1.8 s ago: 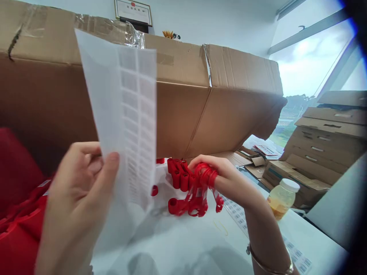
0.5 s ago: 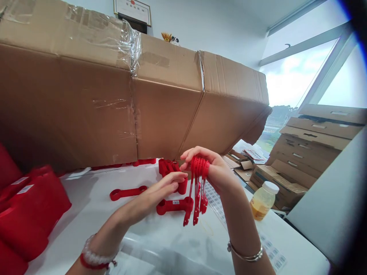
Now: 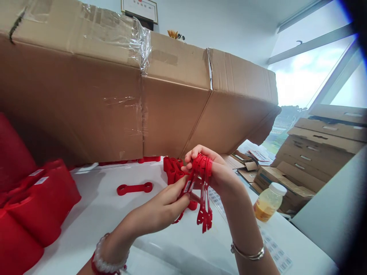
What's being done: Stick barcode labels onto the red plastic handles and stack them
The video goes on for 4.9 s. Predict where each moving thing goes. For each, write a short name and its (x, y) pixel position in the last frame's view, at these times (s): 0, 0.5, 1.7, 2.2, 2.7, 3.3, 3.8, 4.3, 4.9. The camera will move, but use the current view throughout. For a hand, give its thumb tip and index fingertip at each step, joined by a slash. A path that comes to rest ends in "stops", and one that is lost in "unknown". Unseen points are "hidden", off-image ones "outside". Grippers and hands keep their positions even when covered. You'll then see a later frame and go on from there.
bundle of red plastic handles: (198, 189) (199, 189) (199, 190) (194, 177) (189, 176) (194, 174) (194, 173) (171, 171) (174, 186)
left hand: (196, 190)/(200, 187) (198, 194)/(206, 196) (203, 203)/(204, 193) (196, 206)/(186, 197) (184, 195)/(179, 195) (183, 177)/(188, 185) (180, 181)/(183, 175) (166, 177)/(165, 180) (175, 187)/(167, 199)
right hand: (190, 163)/(195, 160) (196, 160)/(197, 153) (191, 155)/(200, 154) (201, 156)/(203, 152) (202, 153)/(209, 164) (208, 155)/(221, 174) (211, 152)/(222, 173) (191, 166)/(181, 155) (180, 188)/(177, 191)

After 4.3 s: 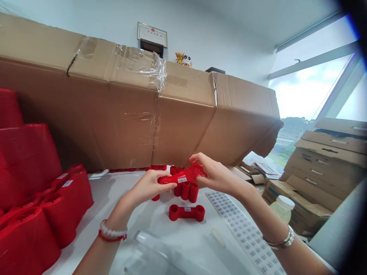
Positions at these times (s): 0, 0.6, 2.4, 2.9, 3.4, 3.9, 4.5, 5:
partly used barcode label sheet: (166, 256) (166, 256) (183, 201) (167, 172) (173, 162) (179, 160) (207, 160) (225, 152)
bundle of red plastic handles: (181, 178) (183, 194) (189, 204) stops
left hand: (178, 183)/(176, 186) (186, 193)/(178, 205) (154, 209)/(157, 178) (169, 175)/(169, 174) (179, 167)/(174, 164) (180, 165)/(177, 164) (192, 181)/(189, 178) (191, 189)/(187, 183)
right hand: (200, 174)/(191, 164) (190, 195)/(187, 198) (193, 190)/(183, 200) (183, 169)/(177, 152) (173, 171)/(168, 166) (186, 160)/(193, 153) (198, 154)/(196, 156) (213, 150)/(210, 150)

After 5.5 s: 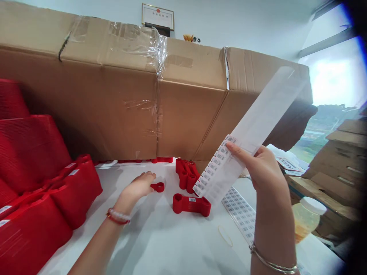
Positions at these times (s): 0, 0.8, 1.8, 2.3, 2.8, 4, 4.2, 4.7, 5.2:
partly used barcode label sheet: (244, 141) (213, 158) (197, 185) (186, 196) (191, 186) (196, 188) stops
bundle of red plastic handles: (150, 186) (150, 187) (156, 185) (162, 182) (171, 152) stops
left hand: (165, 186)/(163, 180) (156, 192)/(154, 188) (169, 172)/(168, 179) (175, 180)/(171, 183) (170, 166)/(170, 162) (164, 155)/(165, 160) (163, 153)/(165, 161) (164, 153)/(166, 158) (168, 153)/(164, 164)
right hand: (223, 143)/(226, 145) (200, 159)/(201, 161) (186, 179)/(182, 162) (171, 174)/(175, 182) (193, 145)/(193, 163) (197, 145)/(191, 160) (197, 145)/(191, 161) (197, 146)/(193, 165) (195, 149)/(194, 169)

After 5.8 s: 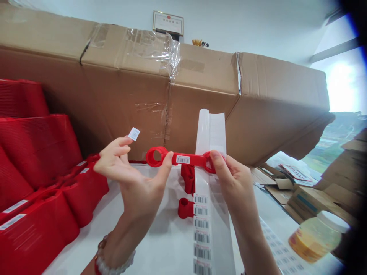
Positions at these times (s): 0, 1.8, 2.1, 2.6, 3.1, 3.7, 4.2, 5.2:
partly used barcode label sheet: (210, 191) (200, 178) (206, 156) (209, 169) (208, 174) (207, 178) (207, 178) (205, 182)
bundle of red plastic handles: (182, 159) (175, 165) (180, 166) (185, 165) (184, 165) (186, 173) (187, 172) (185, 167)
right hand: (211, 150)/(204, 169) (203, 168)/(196, 169) (208, 164)/(202, 163) (214, 166)/(210, 171) (219, 169)/(219, 179) (216, 176)/(216, 186) (217, 179)/(214, 186) (213, 174)/(212, 180)

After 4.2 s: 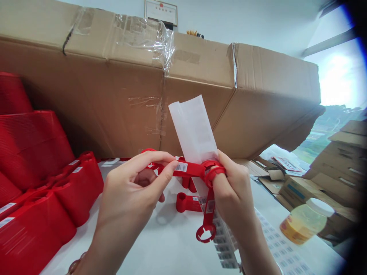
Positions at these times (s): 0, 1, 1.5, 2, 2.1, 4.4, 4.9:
partly used barcode label sheet: (204, 172) (202, 176) (205, 167) (209, 166) (212, 171) (212, 169) (210, 174)
bundle of red plastic handles: (183, 167) (182, 162) (185, 159) (188, 159) (189, 160) (190, 148) (186, 159)
left hand: (177, 160)/(178, 164) (169, 150)/(156, 147) (160, 142)/(156, 148) (150, 156)/(158, 153) (152, 155)/(159, 153) unknown
right hand: (213, 173)/(211, 180) (209, 168)/(209, 174) (215, 164)/(214, 168) (216, 159)/(213, 162) (215, 159)/(209, 159) (219, 151)/(219, 159) (214, 159)/(211, 164)

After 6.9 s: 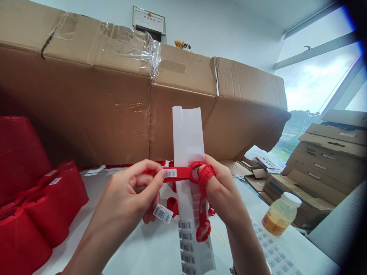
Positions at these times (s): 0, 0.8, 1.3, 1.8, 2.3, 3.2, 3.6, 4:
partly used barcode label sheet: (191, 191) (184, 186) (184, 178) (193, 159) (197, 153) (194, 174) (199, 171) (197, 171)
bundle of red plastic handles: (175, 173) (168, 165) (167, 167) (174, 159) (176, 162) (184, 164) (182, 164) (180, 162)
left hand: (170, 171)/(166, 183) (162, 159)/(136, 150) (162, 159)/(137, 154) (146, 152)/(121, 148) (150, 160)/(127, 151) (153, 167)/(136, 146) (151, 170)/(134, 145) (142, 152)/(132, 139)
right hand: (196, 167)/(185, 172) (191, 162)/(185, 170) (193, 162)/(184, 168) (202, 157)/(196, 161) (203, 157)/(196, 159) (201, 150)/(199, 159) (202, 156)/(197, 154) (205, 160)/(201, 168)

